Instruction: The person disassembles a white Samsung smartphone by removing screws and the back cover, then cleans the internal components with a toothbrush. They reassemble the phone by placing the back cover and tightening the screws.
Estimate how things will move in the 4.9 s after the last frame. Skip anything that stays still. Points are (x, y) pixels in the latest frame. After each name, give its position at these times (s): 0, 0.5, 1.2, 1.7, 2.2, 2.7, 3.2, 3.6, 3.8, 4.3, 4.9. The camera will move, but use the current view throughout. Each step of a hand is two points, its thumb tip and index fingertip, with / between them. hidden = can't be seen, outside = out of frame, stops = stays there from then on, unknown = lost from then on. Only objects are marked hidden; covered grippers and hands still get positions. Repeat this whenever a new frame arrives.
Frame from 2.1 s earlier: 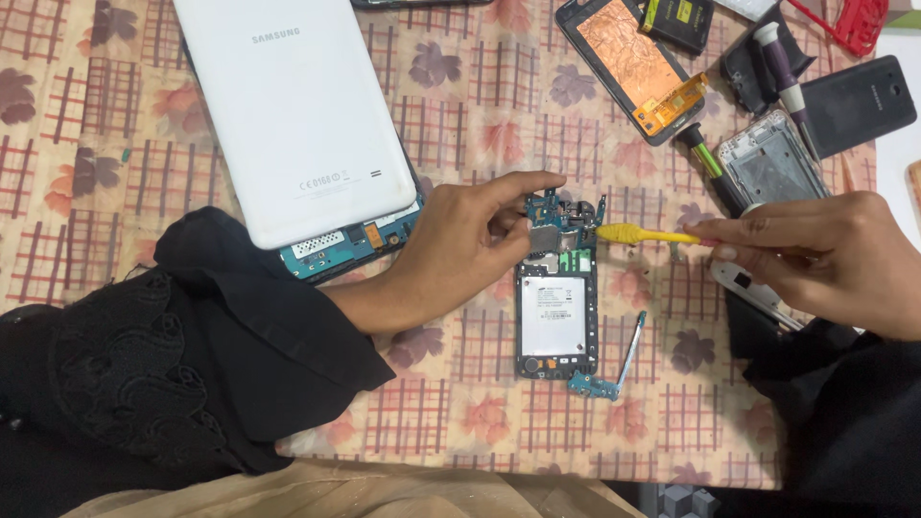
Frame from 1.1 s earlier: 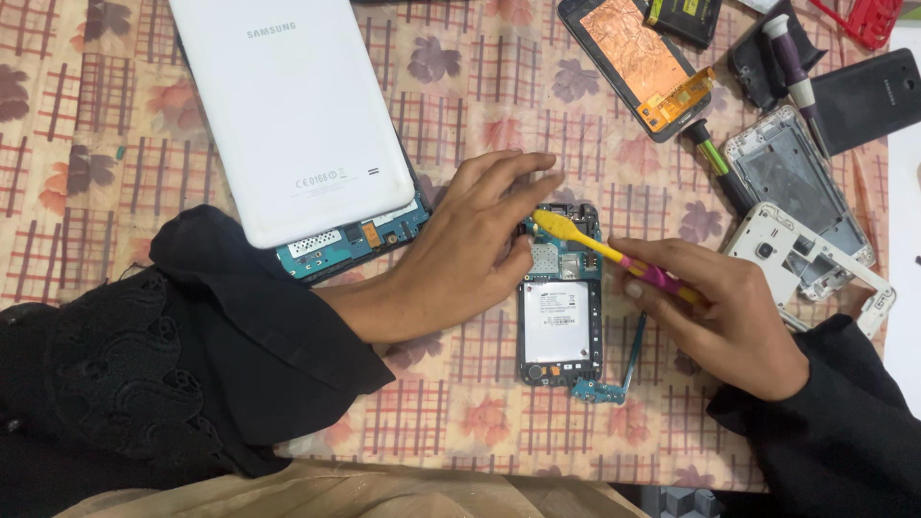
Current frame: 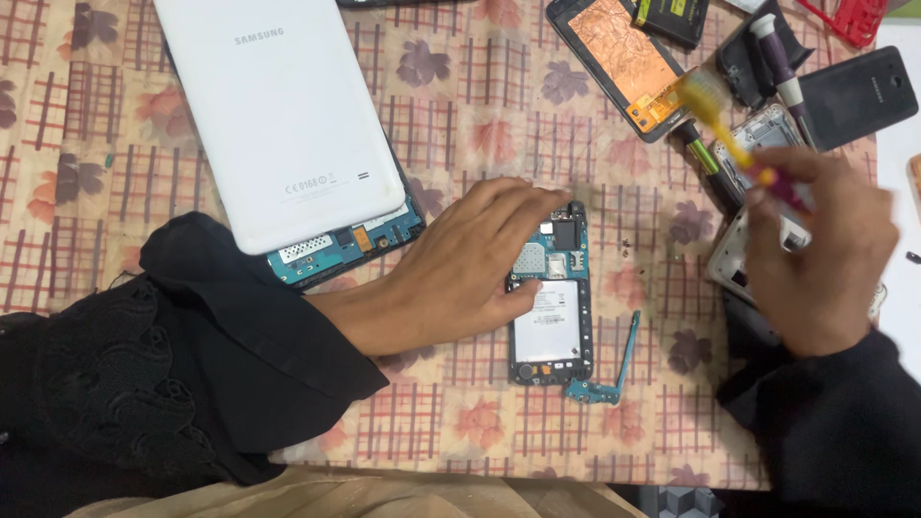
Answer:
yellow and pink toothbrush: (754, 167) (805, 144) (802, 166) stops
L-shaped blue circuit board: (607, 388) (607, 388) (592, 388) (572, 387) (552, 365) (553, 366) (551, 363) (549, 362) (550, 367) (561, 367) (556, 362)
left hand: (532, 288)/(558, 193) (534, 281)/(560, 192) (528, 276)/(556, 178) stops
right hand: (767, 199)/(775, 175) (825, 158)/(832, 124) (607, 413)/(613, 381) (587, 401)/(592, 378) (561, 384)/(566, 353) (561, 382)/(572, 356) (564, 376)/(576, 352) (555, 383)/(573, 351) (557, 386)/(573, 358) (569, 380)/(578, 355) (569, 376)/(578, 354)

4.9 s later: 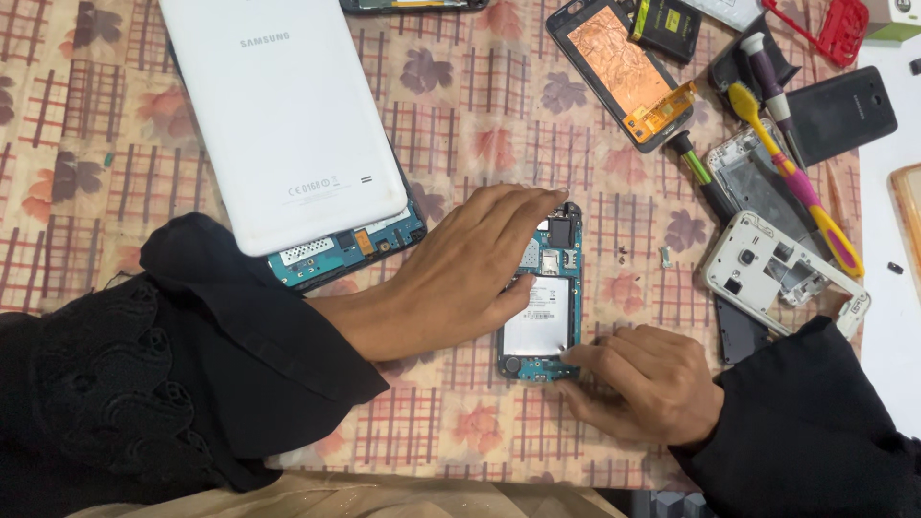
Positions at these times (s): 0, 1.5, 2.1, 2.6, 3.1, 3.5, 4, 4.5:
left hand: (523, 280)/(553, 190) (525, 281)/(551, 192) (525, 282)/(551, 194) (524, 283)/(550, 194) (524, 283)/(550, 194) (537, 308)/(558, 203) (535, 351)/(567, 235) (523, 363)/(572, 242)
right hand: (566, 382)/(575, 359) (567, 385)/(573, 358) (568, 381)/(575, 357) (568, 383)/(574, 357) (570, 383)/(575, 357) (568, 381)/(574, 357) (574, 382)/(580, 354) (585, 384)/(580, 360)

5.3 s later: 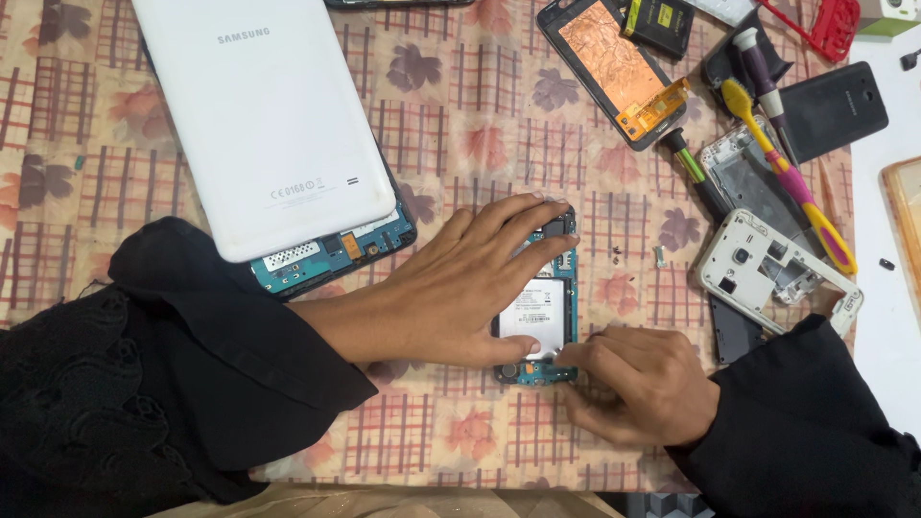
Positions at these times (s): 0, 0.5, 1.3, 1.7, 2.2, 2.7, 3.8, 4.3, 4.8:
green and black screwdriver: (701, 178) (701, 178) (701, 178) (701, 178) (701, 178) (701, 178) (701, 178) (701, 178) (721, 174)
left hand: (524, 353)/(563, 240) (524, 364)/(565, 241) (519, 370)/(564, 244) (514, 370)/(559, 247) (515, 374)/(557, 245) (518, 372)/(563, 258) (527, 346)/(561, 268) (526, 329)/(564, 268) (523, 327)/(562, 267)
right hand: (568, 389)/(567, 359) (568, 388)/(565, 369) (561, 385)/(560, 368) (557, 387)/(554, 370) (552, 390)/(551, 367) (558, 382)/(555, 363) (701, 250)/(698, 224) (754, 187)/(767, 176) (731, 188)/(738, 170)

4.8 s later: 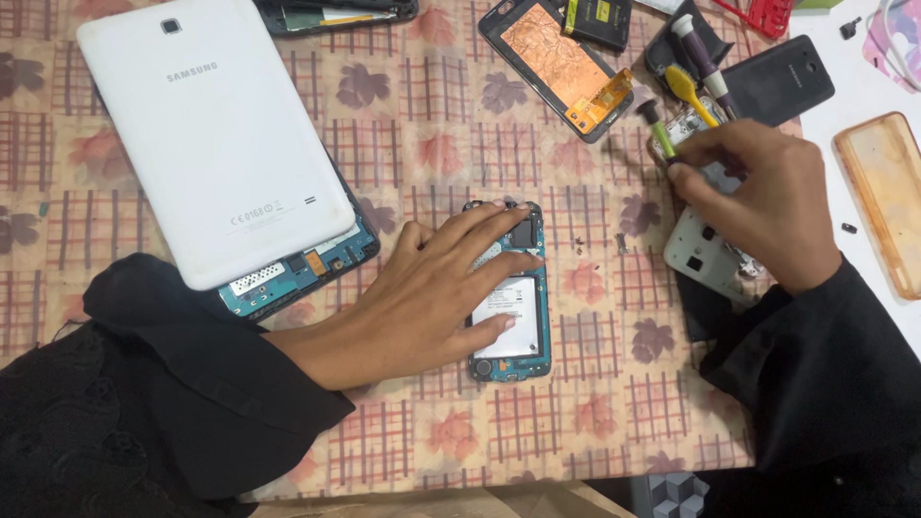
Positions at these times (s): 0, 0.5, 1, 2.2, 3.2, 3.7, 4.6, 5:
green and black screwdriver: (673, 155) (735, 184) (749, 193) (619, 237) (709, 247) (687, 297) hidden hidden
white phone housing frame: (731, 256) (731, 256) (741, 269) (544, 328) (509, 290) (506, 283) (513, 284) (518, 285)
left hand: (497, 329)/(527, 264) (497, 337)/(523, 252) (499, 321)/(503, 199) (517, 328)/(543, 222) (500, 266)/(485, 172) (504, 279)/(504, 201) (523, 365)/(536, 301) (514, 331)/(521, 224)
right hand: (687, 167)/(693, 148) (727, 207)/(714, 173) (722, 243)/(732, 200) (592, 321)/(629, 204) (664, 263)/(840, 222) (659, 317)/(798, 308) (745, 143)/(730, 118) (721, 151)/(704, 123)

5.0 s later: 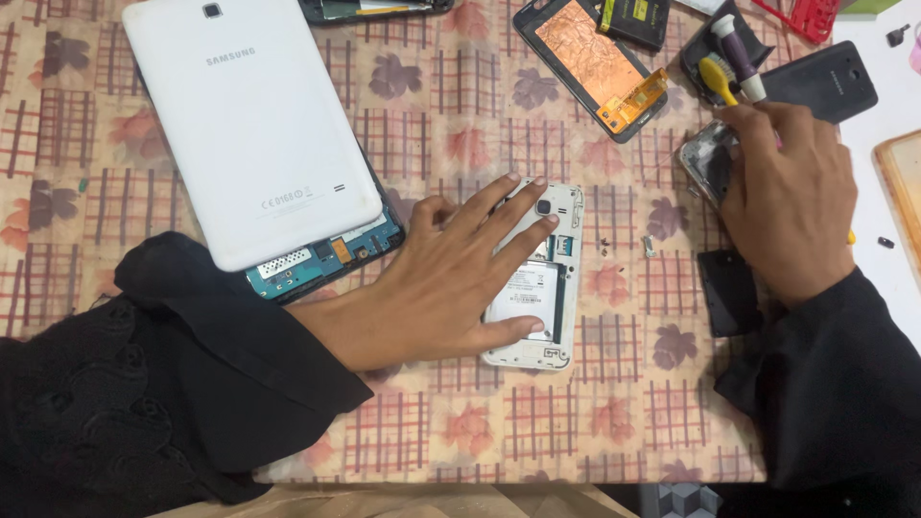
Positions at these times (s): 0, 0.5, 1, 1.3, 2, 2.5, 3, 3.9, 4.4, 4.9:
white phone housing frame: (535, 275) (531, 277) (530, 279) (530, 278) (535, 274) (536, 284) (532, 288) (528, 306) (554, 328) (548, 331)
opened smartphone body: (532, 279) (532, 279) (532, 279) (532, 279) (532, 279) (532, 279) (531, 291) (528, 310) (553, 332) (546, 335)
left hand: (527, 326)/(540, 220) (532, 328)/(541, 229) (498, 356)/(538, 226) (487, 364)/(544, 223) (484, 370)/(545, 227) (472, 335)/(538, 234) (519, 276)/(507, 181) (526, 299)/(505, 191) (564, 303)/(557, 241) (561, 286)/(557, 256)
right hand: (748, 154)/(732, 125) (594, 326)/(591, 303) (553, 388)/(545, 339) (550, 380)/(547, 335) (563, 398)/(524, 361) (559, 399)/(522, 368) (554, 400)/(516, 373) (555, 409)/(518, 391) (627, 301)/(601, 284) (596, 298)/(576, 286)

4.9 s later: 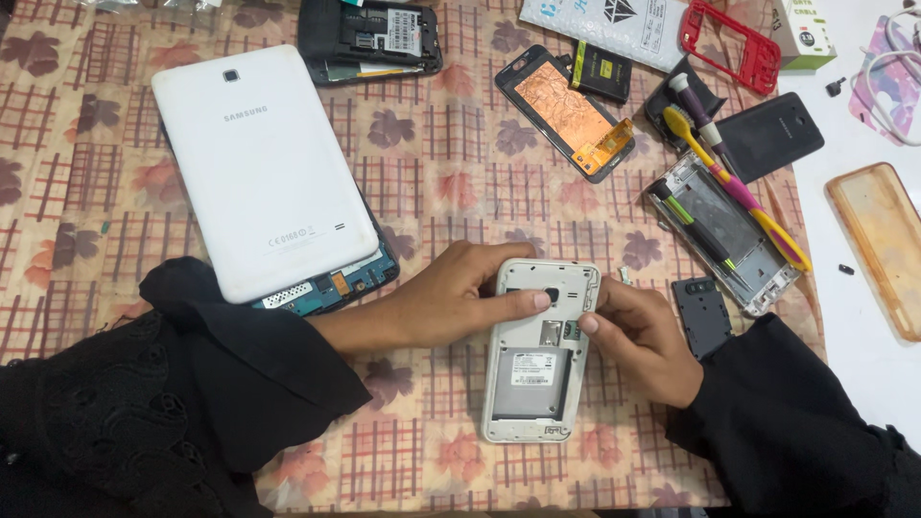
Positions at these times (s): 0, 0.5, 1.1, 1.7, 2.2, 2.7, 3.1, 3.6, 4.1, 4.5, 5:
white phone housing frame: (538, 350) (543, 358) (537, 350) (556, 318) (578, 241) (589, 246) (569, 215) (519, 307) (499, 259) (504, 265) (521, 288)
opened smartphone body: (537, 353) (541, 361) (536, 353) (556, 322) (578, 245) (589, 252) (569, 219) (521, 310) (503, 262) (506, 268) (521, 292)
left hand: (545, 302)/(543, 278) (544, 295)/(538, 302) (535, 274)/(535, 293) (545, 314)/(521, 318) (551, 312)/(549, 294) (538, 352)/(498, 342) (534, 316)/(530, 305) (510, 251)/(499, 180) (470, 192)/(470, 151) (478, 200)/(476, 165) (508, 235)/(505, 194)
right hand: (584, 318)/(566, 308) (577, 335)/(561, 308) (575, 358)/(570, 321) (583, 340)/(584, 290) (588, 329)/(577, 291) (588, 337)/(575, 299) (601, 322)/(588, 297) (577, 413)/(565, 374) (555, 374)/(551, 358) (568, 389)/(553, 370) (685, 212)/(691, 194)

